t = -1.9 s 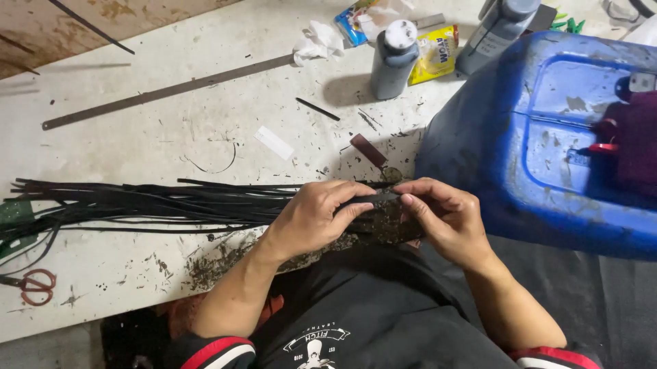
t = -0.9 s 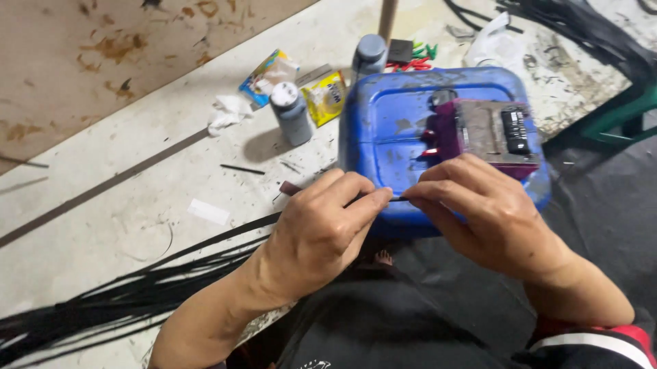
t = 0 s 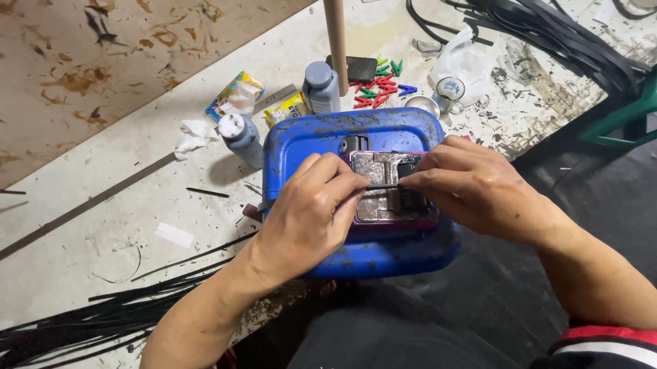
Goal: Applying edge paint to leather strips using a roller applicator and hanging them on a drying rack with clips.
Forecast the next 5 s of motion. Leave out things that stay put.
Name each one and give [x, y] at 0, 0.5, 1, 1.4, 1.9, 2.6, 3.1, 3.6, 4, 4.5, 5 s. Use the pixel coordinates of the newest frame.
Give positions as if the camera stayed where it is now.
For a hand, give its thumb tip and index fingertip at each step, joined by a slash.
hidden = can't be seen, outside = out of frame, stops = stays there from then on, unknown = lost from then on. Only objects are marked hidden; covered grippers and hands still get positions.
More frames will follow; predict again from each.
black leather strip: [382, 188] [395, 188] [408, 186] [400, 186] [410, 183] [411, 184] [414, 185] stops
left hand: [362, 191]/[366, 184] [376, 191]/[375, 191] [389, 190]/[382, 195] [385, 190]/[379, 195] [382, 189]/[378, 193] [378, 191]/[375, 197] [377, 187]/[378, 197] [384, 190]/[381, 198] [388, 191]/[384, 198] [388, 193]/[389, 199] [397, 194]/[395, 198]
right hand: [418, 185]/[403, 184] [431, 189]/[419, 186] [448, 190]/[436, 184] [427, 180]/[411, 184] [452, 186]/[441, 178] [445, 185]/[433, 181] [468, 186]/[451, 183] [479, 187]/[460, 187] [455, 190]/[437, 188] [449, 189]/[435, 185] [443, 192]/[429, 184]

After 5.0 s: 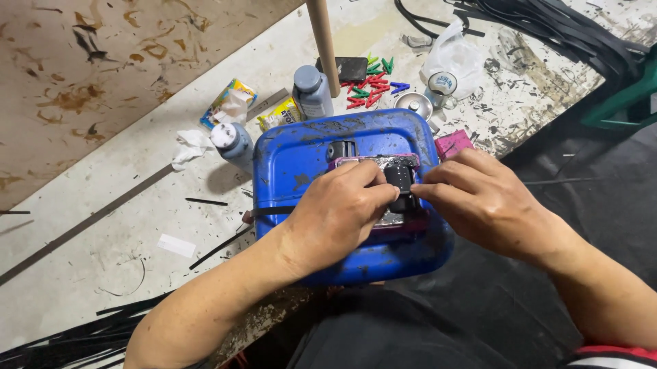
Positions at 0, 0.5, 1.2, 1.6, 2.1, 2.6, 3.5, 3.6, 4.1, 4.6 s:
black leather strip: [404, 193] [405, 192] [413, 190] [411, 190] [414, 189] [413, 190] [405, 190] [416, 190] stops
left hand: [385, 199]/[384, 204] [389, 197]/[389, 200] [386, 195]/[388, 198] [388, 196]/[391, 196] stops
right hand: [431, 196]/[416, 188] [430, 195]/[416, 188] [453, 193]/[440, 191] [441, 194]/[428, 187] [448, 193]/[435, 188] [445, 193]/[432, 188] [428, 192]/[417, 188] [449, 196]/[437, 190] [453, 193]/[444, 191] [454, 193]/[447, 192]

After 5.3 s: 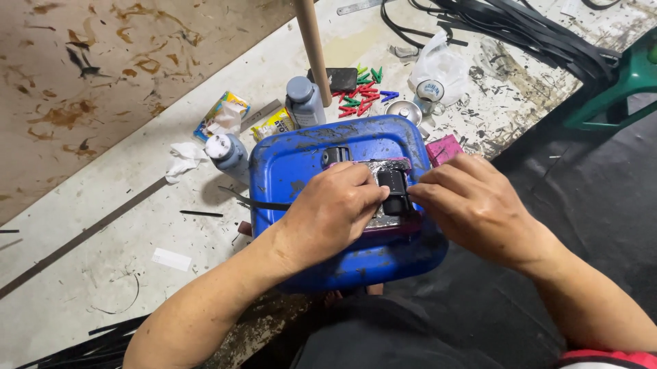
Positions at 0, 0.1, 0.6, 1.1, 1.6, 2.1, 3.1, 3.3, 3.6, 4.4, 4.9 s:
black leather strip: [398, 194] [399, 193] [399, 192] [403, 193] [407, 192] [411, 191] [413, 189] [400, 191] [412, 190] [415, 192] [437, 190]
right hand: [419, 192]/[412, 192] [420, 193]/[412, 191] [418, 191]/[414, 193] [426, 188]/[421, 194] [432, 190]/[431, 193] [437, 191]/[440, 191] [446, 185]/[443, 187] [415, 186]/[415, 190] [429, 188]/[430, 188] [439, 184]/[436, 192] [462, 179]/[459, 192]

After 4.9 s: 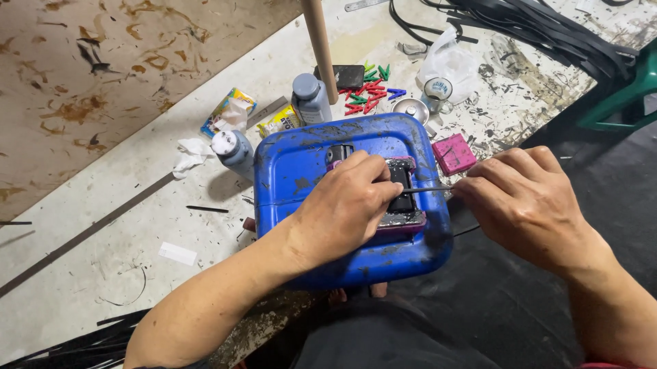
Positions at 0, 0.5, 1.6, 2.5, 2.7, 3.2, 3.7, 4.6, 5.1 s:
black leather strip: [439, 189] [459, 187] [421, 305] outside outside outside outside outside outside
left hand: [389, 197]/[394, 197] [399, 194]/[396, 203] [397, 315]/[379, 319] outside outside outside outside outside outside
right hand: [465, 178]/[462, 191] [485, 178]/[488, 190] [429, 310]/[445, 317] outside outside outside outside outside outside

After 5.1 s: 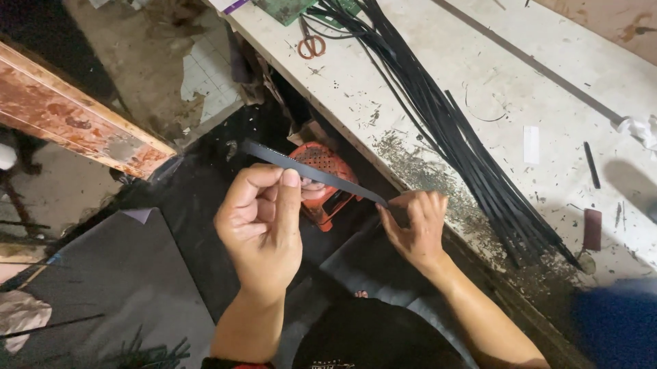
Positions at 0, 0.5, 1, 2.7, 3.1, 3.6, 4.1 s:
black leather strip: [370, 195] [339, 189] [304, 155] outside outside outside outside
left hand: [291, 176]/[291, 186] [225, 176]/[226, 180] [110, 179]/[117, 189] outside outside unknown
right hand: [381, 203]/[395, 205] [363, 197]/[369, 197] [342, 167]/[351, 166] unknown

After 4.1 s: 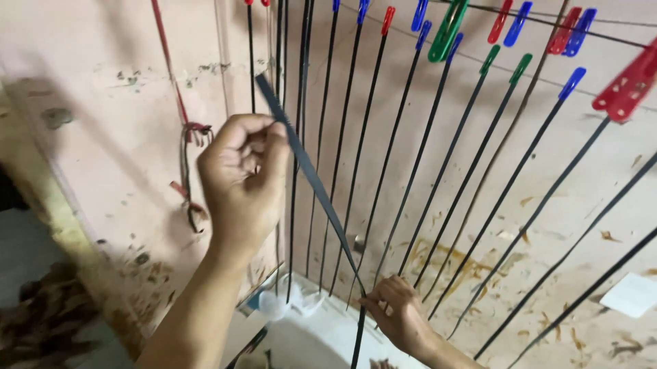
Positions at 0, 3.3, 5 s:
black leather strip: [349, 256] [354, 146] [318, 157]
blue plastic clip: [420, 14] [380, 6] [338, 3]
left hand: [279, 132]/[284, 138] [366, 47]/[370, 52] [331, 101]/[324, 100]
right hand: [360, 303]/[371, 304] outside unknown

